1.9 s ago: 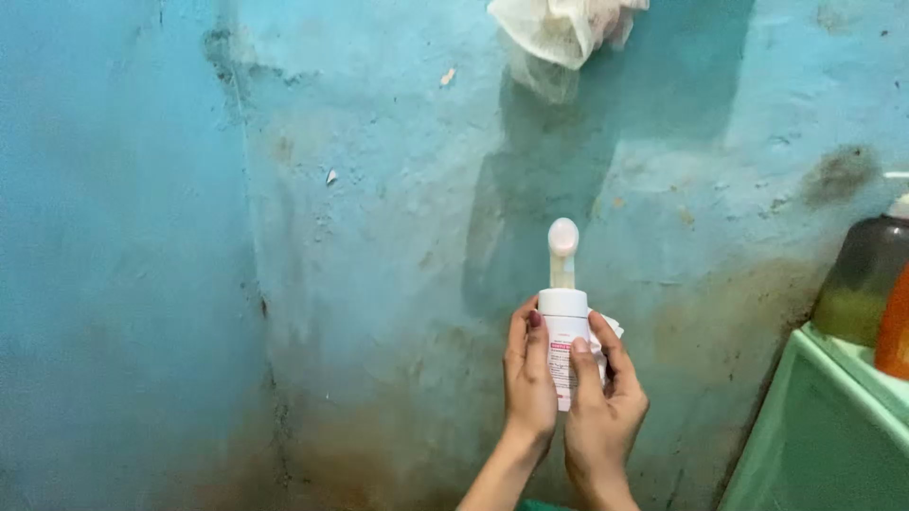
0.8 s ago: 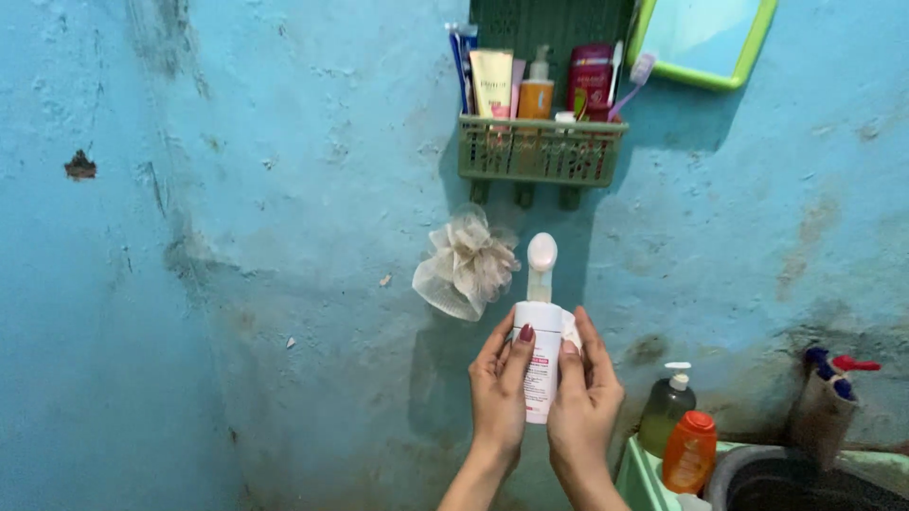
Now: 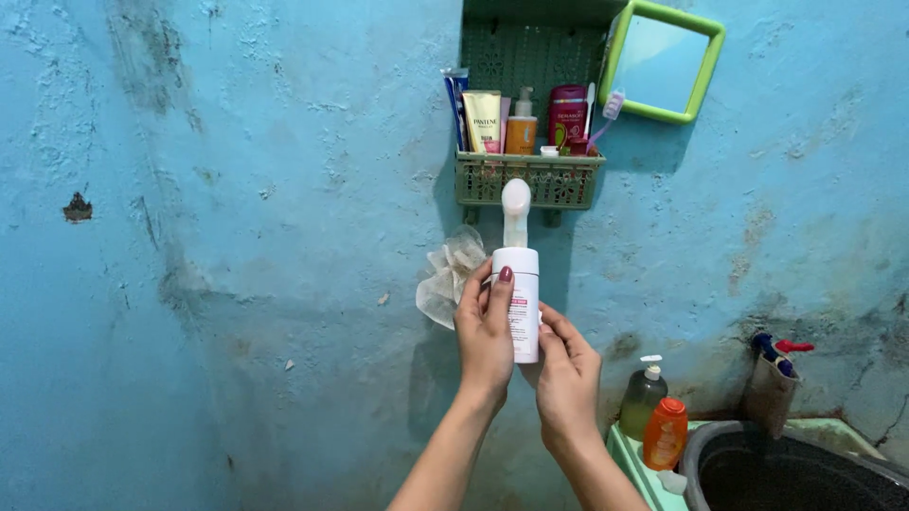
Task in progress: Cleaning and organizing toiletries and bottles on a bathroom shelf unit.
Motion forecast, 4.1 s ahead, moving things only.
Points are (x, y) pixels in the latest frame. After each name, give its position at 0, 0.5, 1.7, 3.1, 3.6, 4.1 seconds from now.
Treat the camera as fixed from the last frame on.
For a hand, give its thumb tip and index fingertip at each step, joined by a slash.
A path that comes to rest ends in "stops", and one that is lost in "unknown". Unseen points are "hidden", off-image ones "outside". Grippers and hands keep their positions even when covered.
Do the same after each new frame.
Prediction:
white facial cleanser bottle with brush head: (517, 271) (490, 247) (557, 94) (526, 106) (520, 118) (514, 126)
white tissue wipe: (541, 321) (527, 369) (580, 142) (539, 132) (529, 139) (525, 144)
left hand: (503, 278)/(503, 262) (500, 250)/(508, 235) (549, 116)/(541, 92) (524, 117)/(502, 104) (517, 128)/(494, 128) (514, 137)/(494, 130)
right hand: (545, 327)/(531, 306) (541, 334)/(519, 325) (558, 129)/(562, 120) (522, 134)/(532, 119) (514, 143)/(527, 134) (515, 150)/(526, 141)

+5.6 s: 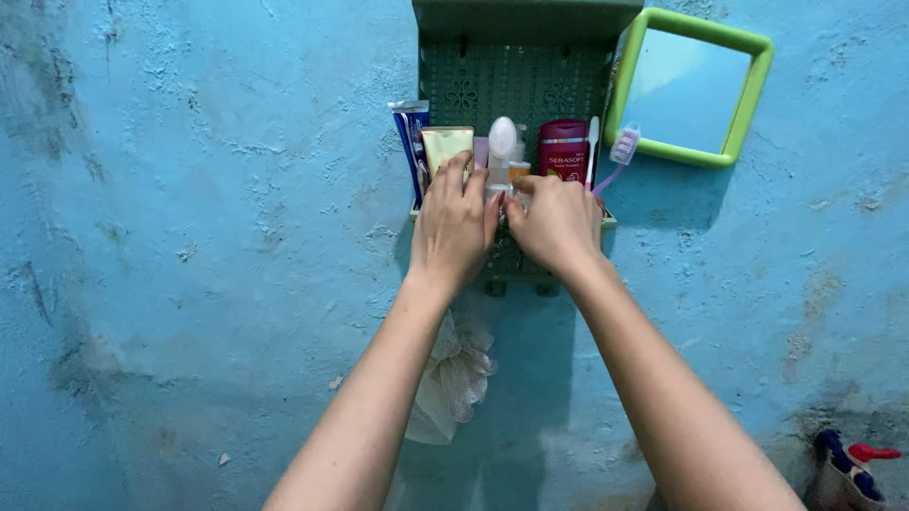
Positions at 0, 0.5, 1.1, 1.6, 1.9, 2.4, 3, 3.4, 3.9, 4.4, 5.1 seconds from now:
white facial cleanser bottle with brush head: (498, 194) (497, 197) (519, 180) stops
white tissue wipe: hidden hidden hidden (546, 204) (548, 221) (556, 272) (555, 363) (599, 401) (615, 421) (677, 458) (652, 506)
left hand: (496, 195)/(479, 166) (494, 210)/(479, 172) (497, 258)/(482, 180) (488, 290)/(480, 199) (488, 306)/(459, 219) (478, 354)/(443, 269) (461, 411)/(404, 310) (483, 453)/(422, 346) (512, 486)/(450, 365) outside/(513, 415) outside/(528, 508)
right hand: (511, 200)/(518, 186) (514, 204)/(516, 184) (523, 224)/(515, 188) (544, 238)/(533, 193) (562, 244)/(550, 199) (562, 279)/(555, 233) (561, 363)/(562, 340) (603, 396)/(611, 380) (631, 426)/(608, 380) (696, 464)/(666, 419) (667, 508)/(637, 489)

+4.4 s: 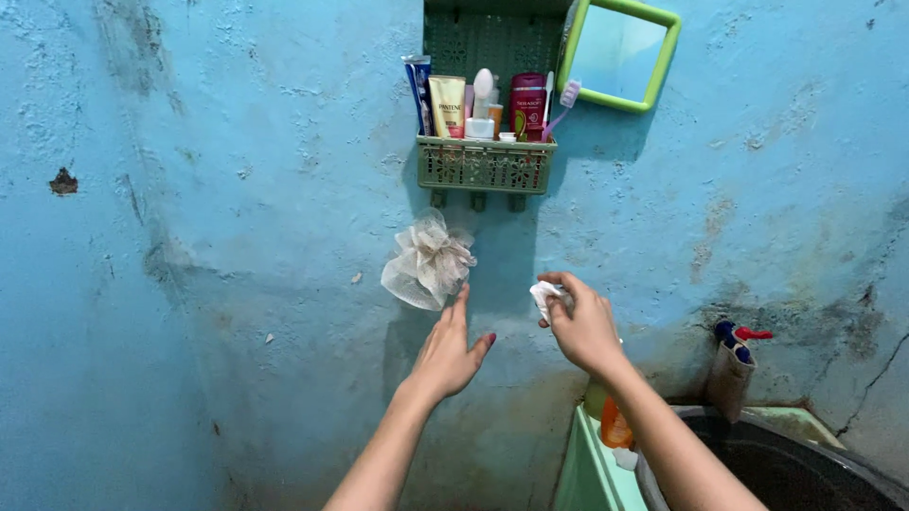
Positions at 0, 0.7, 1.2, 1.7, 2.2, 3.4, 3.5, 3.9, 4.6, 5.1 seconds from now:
white tissue wipe: (544, 297) (548, 350) (541, 381) (528, 431) (535, 460) outside outside outside outside (494, 496)
peach bottle with white flip cap: hidden hidden hidden outside outside outside outside outside (468, 510) (477, 471)
left hand: (490, 339)/(458, 283) (492, 388)/(470, 348) (470, 422)/(465, 400) (450, 452)/(432, 403) (462, 485)/(461, 460) outside outside outside outside/(463, 508) (478, 493)/(473, 471)
right hand: (552, 298)/(541, 278) (555, 349)/(541, 342) (525, 370)/(528, 374) (509, 418)/(510, 413) (517, 438)/(523, 442) outside outside outside outside/(476, 510) (478, 480)/(487, 478)

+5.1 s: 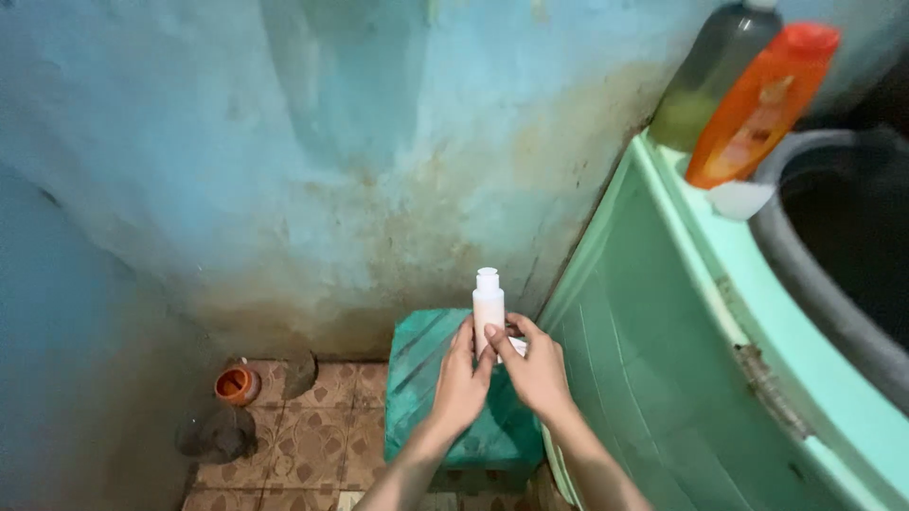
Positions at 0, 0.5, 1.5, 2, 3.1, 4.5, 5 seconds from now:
white tissue wipe: (517, 346) (526, 292) outside hidden hidden hidden hidden
peach bottle with white flip cap: (489, 312) (502, 243) outside outside hidden hidden hidden
left hand: (491, 344)/(481, 313) (507, 270)/(499, 261) outside/(583, 49) outside unknown
right hand: (491, 328)/(505, 320) (530, 243)/(528, 262) outside unknown

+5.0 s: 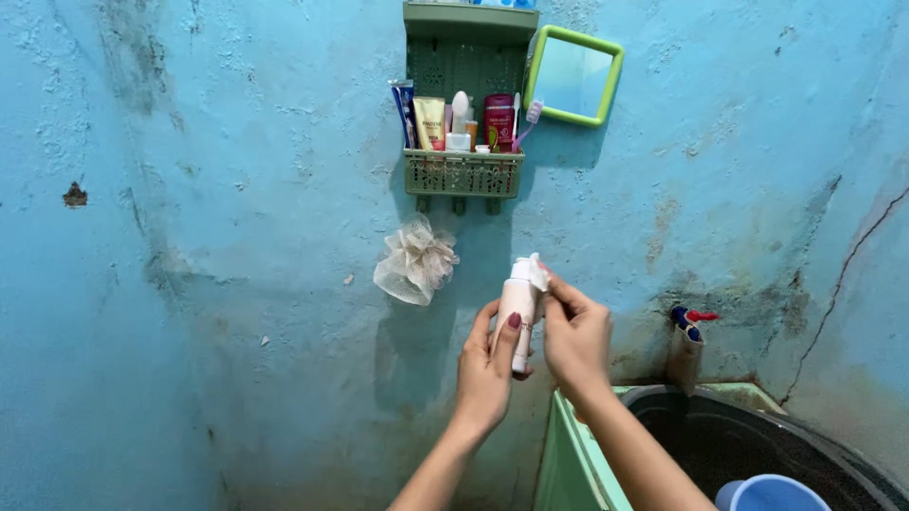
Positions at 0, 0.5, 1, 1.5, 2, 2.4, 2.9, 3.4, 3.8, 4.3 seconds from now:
white tissue wipe: (537, 275) (541, 286) (550, 281) (557, 277) (549, 274) (547, 275) (523, 259) (518, 260) (512, 260) (487, 275)
peach bottle with white flip cap: (518, 314) (516, 318) (523, 322) (530, 319) (525, 311) (511, 306) (516, 307) (511, 306) (494, 296) (470, 299)
left hand: (511, 316)/(514, 304) (491, 316)/(526, 327) (494, 317)/(532, 328) (498, 315)/(530, 323) (515, 315)/(498, 305) (520, 315)/(517, 306) (529, 322)/(518, 306) (518, 317)/(514, 299) (493, 301)/(507, 297) (464, 303)/(482, 288)
right hand: (548, 293)/(544, 269) (547, 288)/(535, 275) (551, 288)/(527, 278) (554, 289)/(533, 276) (551, 282)/(545, 268) (562, 264)/(555, 251) (526, 272)/(522, 247) (531, 270)/(520, 245) (515, 273)/(519, 249) (488, 284)/(490, 263)

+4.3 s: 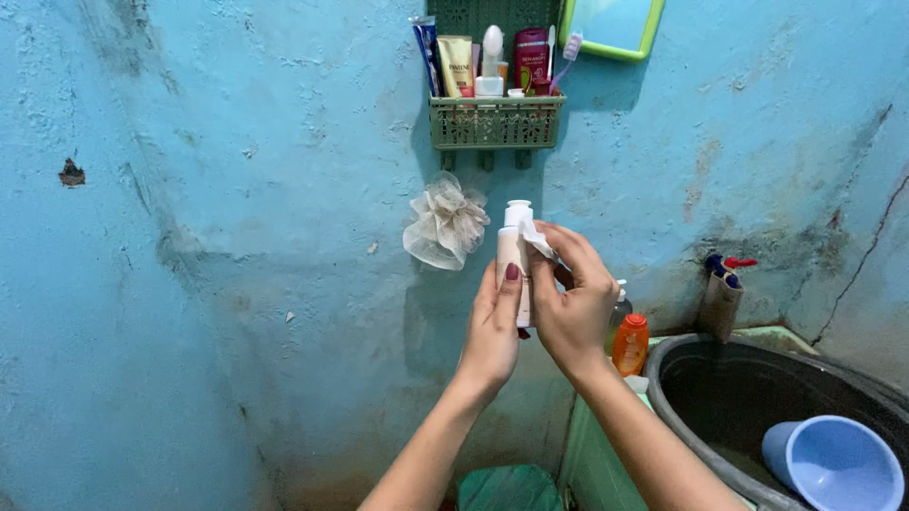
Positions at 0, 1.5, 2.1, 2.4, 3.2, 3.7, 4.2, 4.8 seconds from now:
white tissue wipe: (535, 237) (569, 224) (588, 212) (593, 191) (546, 207) (530, 228) (518, 233) (517, 207)
peach bottle with white flip cap: (514, 264) (549, 210) (569, 209) (576, 210) (535, 215) (518, 213) (507, 210) (507, 217)
left hand: (510, 270)/(525, 252) (523, 214)/(553, 216) (562, 224)/(557, 202) (579, 219)/(562, 202) (518, 220)/(518, 204) (509, 215)/(508, 201) (503, 212)/(492, 197) (494, 215)/(491, 202)
right hand: (538, 247)/(538, 223) (576, 244)/(576, 218) (594, 221)/(597, 198) (597, 198)/(598, 179) (554, 216)/(555, 193) (539, 240)/(540, 217) (522, 247)/(525, 223) (523, 214)/(526, 191)

